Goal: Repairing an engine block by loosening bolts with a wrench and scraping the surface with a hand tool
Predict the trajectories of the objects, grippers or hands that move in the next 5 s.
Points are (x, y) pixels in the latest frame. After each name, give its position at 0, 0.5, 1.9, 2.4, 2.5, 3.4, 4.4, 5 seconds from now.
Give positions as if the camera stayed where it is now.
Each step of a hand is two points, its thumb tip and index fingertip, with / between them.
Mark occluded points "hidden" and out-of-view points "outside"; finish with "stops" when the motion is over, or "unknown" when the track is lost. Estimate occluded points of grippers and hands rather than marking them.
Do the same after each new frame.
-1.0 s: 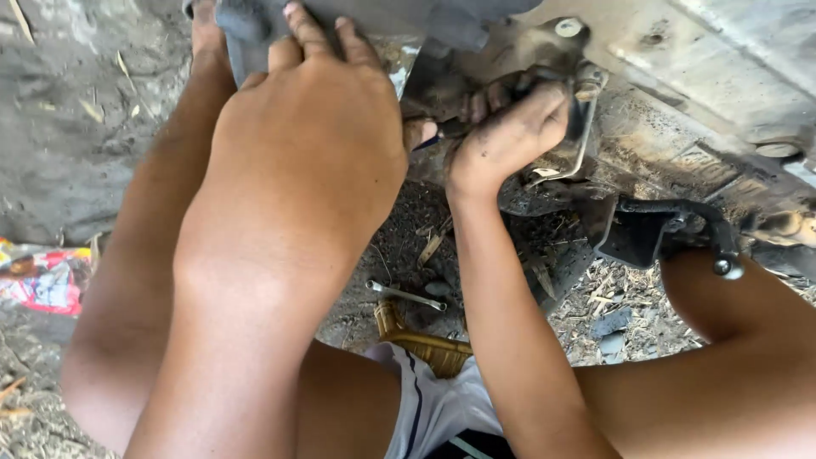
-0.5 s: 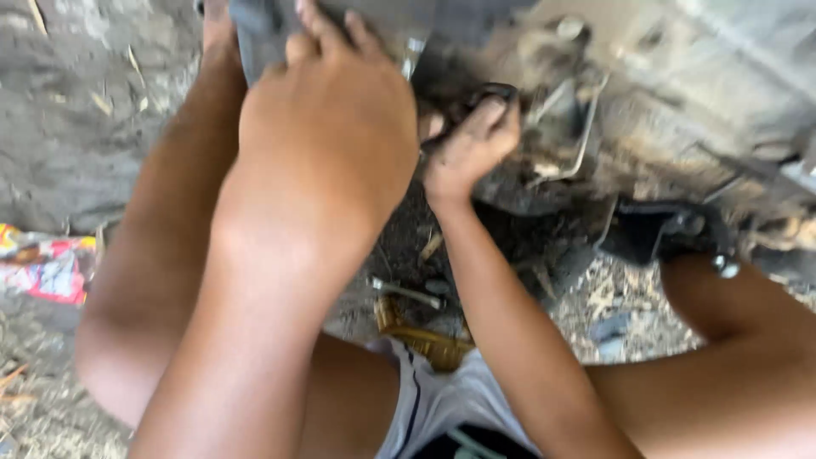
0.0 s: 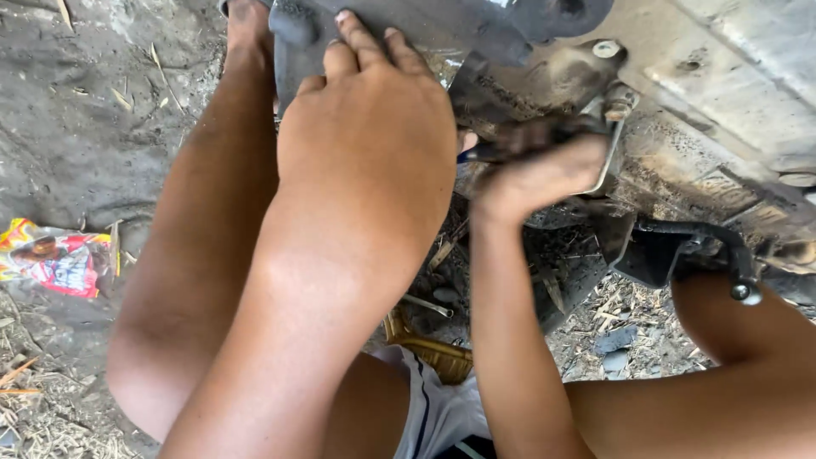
scraper with blue blade and black handle: (474, 153) hidden (463, 160) (431, 220) (427, 213) (448, 174) (439, 176) (449, 176)
left hand: (446, 127)/(383, 29) (408, 134)/(386, 35) (449, 116)/(378, 22) (453, 120)/(385, 15) (457, 123)/(386, 20) (480, 125)/(389, 36) (480, 119)/(379, 24) (472, 129)/(377, 33)
right hand: (567, 134)/(546, 143) (550, 102)/(526, 96) (458, 174)/(468, 159) (438, 235)/(446, 229) (443, 226)/(452, 209) (460, 212)/(455, 182) (455, 211)/(448, 189) (466, 218)/(463, 189)

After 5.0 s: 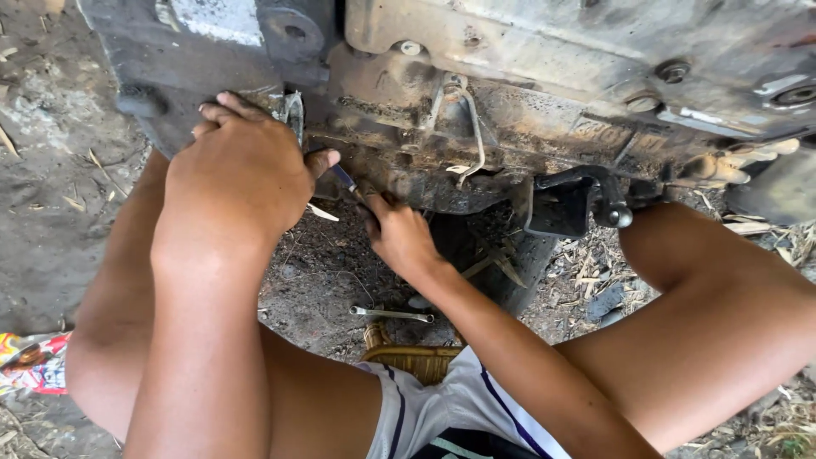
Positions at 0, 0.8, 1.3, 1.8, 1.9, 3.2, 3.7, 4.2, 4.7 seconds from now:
scraper with blue blade and black handle: (353, 189) (341, 206) (353, 183) (353, 171) (357, 170) (359, 173) (355, 175) (356, 181) (386, 191)
left hand: (321, 148)/(219, 105) (316, 157)/(216, 109) (317, 160)/(228, 105) (299, 168)/(249, 126) (306, 160)/(238, 112) (290, 69)/(197, 12) (286, 68)/outside (292, 71)/(205, 17) (295, 66)/(197, 10)
right hand: (381, 218)/(369, 195) (351, 229)/(341, 206) (384, 210)/(362, 173) (396, 199)/(367, 171) (399, 197)/(370, 160) (401, 194)/(373, 163) (398, 199)/(374, 177) (383, 214)/(374, 196) (416, 212)/(399, 187)

